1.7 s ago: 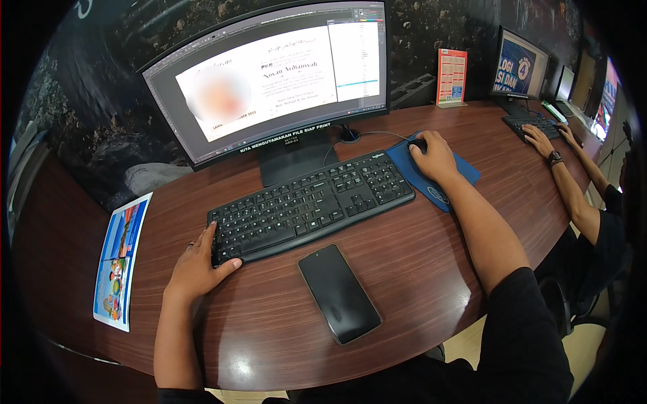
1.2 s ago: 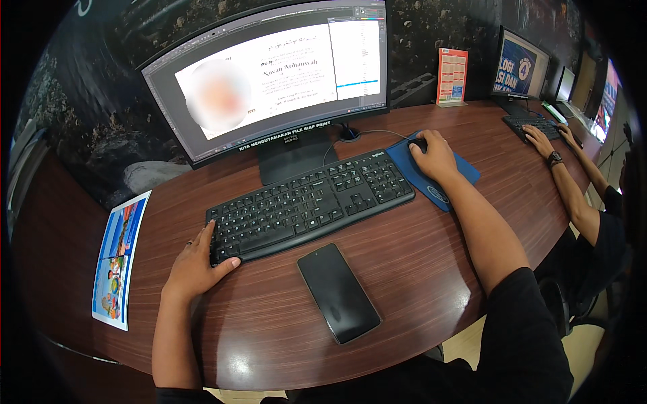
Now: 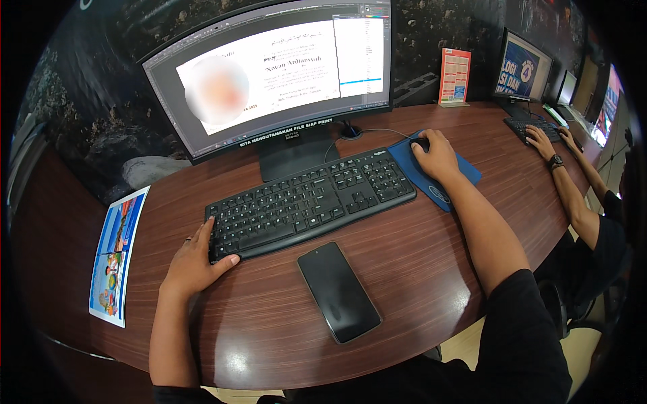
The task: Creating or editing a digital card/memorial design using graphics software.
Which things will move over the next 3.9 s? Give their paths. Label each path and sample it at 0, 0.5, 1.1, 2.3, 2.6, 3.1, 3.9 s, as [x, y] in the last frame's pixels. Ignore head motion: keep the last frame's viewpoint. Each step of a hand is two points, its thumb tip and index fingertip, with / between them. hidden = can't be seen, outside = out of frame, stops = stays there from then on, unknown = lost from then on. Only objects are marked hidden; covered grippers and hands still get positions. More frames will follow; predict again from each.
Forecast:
left hand: [235, 260]/[207, 218] [235, 260]/[208, 217] [238, 261]/[208, 219] [240, 260]/[209, 221] [239, 260]/[210, 220] [239, 261]/[211, 220] [247, 268]/[228, 225]

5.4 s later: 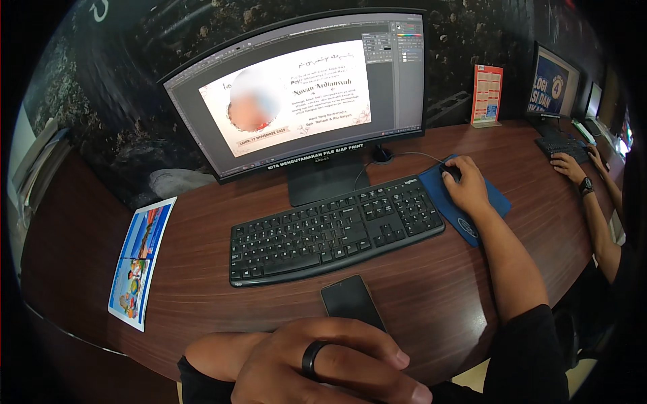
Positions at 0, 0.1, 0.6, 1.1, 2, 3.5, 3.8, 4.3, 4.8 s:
left hand: outside outside outside [266, 284]/[245, 237] [266, 285]/[231, 244] [265, 285]/[234, 246] unknown
right hand: [448, 176]/[450, 165] [447, 176]/[449, 166] [446, 176]/[448, 165] [444, 176]/[447, 165] [446, 176]/[449, 164] [446, 177]/[448, 165] [445, 177]/[448, 165] [444, 178]/[448, 165] [435, 171]/[443, 150]

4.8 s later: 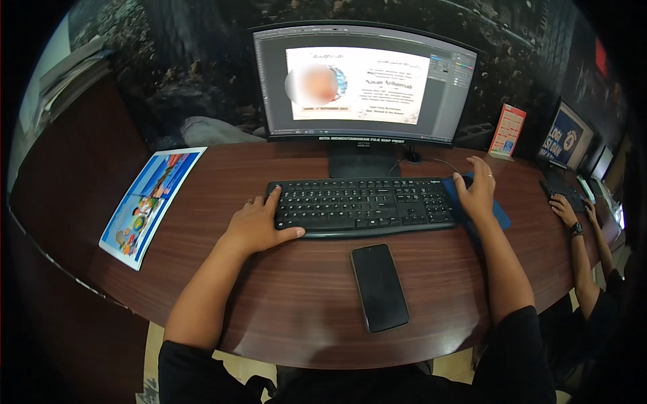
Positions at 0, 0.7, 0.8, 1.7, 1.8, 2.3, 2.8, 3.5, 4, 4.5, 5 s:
right hand: [453, 178]/[463, 163] [344, 227]/[352, 207] [343, 231]/[350, 209] [342, 239]/[348, 209] stops

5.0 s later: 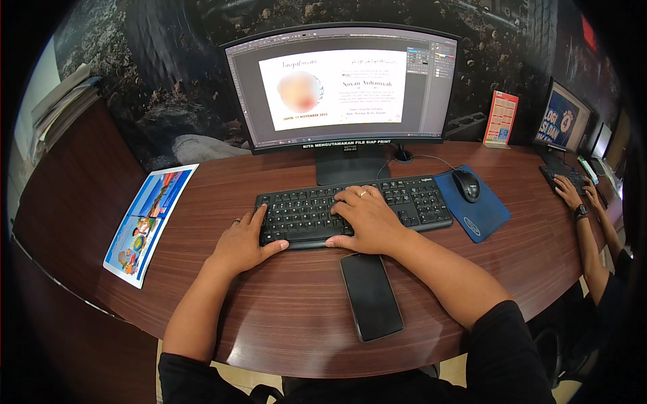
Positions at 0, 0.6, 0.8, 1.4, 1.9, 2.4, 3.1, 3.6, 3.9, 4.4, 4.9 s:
left hand: [287, 247]/[259, 206] [286, 245]/[264, 200] [290, 248]/[274, 199] [302, 243]/[298, 195] [303, 247]/[285, 191] [296, 249]/[259, 196] [294, 246]/[260, 196] [292, 249]/[259, 201] stops
right hand: [330, 245]/[335, 212] [334, 242]/[340, 208] [336, 242]/[342, 202] [338, 241]/[341, 195] [337, 237]/[334, 203] [449, 203]/[452, 195] [453, 209]/[451, 207] [459, 174]/[465, 166] [456, 183]/[457, 170] stops

